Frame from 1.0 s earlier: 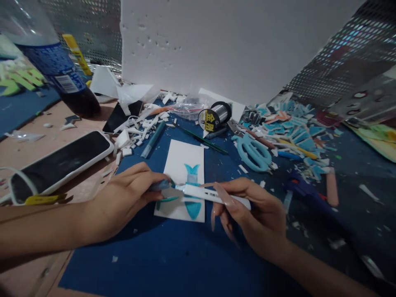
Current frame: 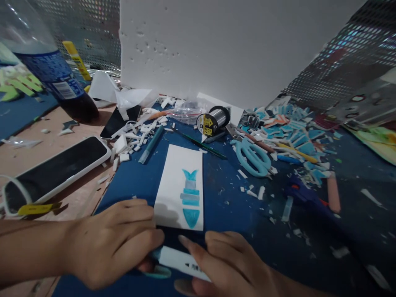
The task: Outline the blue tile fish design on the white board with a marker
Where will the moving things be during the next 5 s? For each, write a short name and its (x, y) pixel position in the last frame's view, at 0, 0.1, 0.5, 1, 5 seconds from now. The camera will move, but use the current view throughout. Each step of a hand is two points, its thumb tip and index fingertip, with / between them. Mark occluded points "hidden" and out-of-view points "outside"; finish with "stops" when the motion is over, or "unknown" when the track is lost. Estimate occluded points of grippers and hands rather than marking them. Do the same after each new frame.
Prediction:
white marker with blue cap: (184, 263) (182, 261) (183, 263) (189, 255) (158, 156)
left hand: (148, 246)/(162, 245) (147, 249)/(161, 250) (149, 252)/(160, 253) (153, 240)/(160, 241) (142, 165)/(144, 144)
right hand: (188, 275)/(177, 241) (188, 269)/(175, 239) (191, 275)/(178, 245) (194, 255)/(186, 254) unknown

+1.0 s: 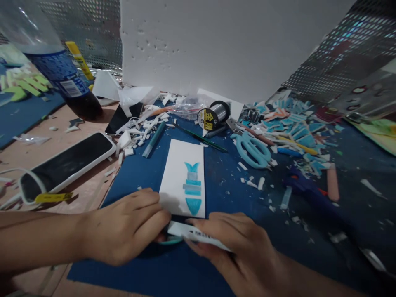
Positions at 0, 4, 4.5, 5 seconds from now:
white marker with blue cap: (193, 234) (161, 149) (162, 145) (155, 153)
left hand: (159, 224)/(165, 226) (147, 157)/(147, 139) (157, 170)/(156, 151) (156, 222)/(159, 228)

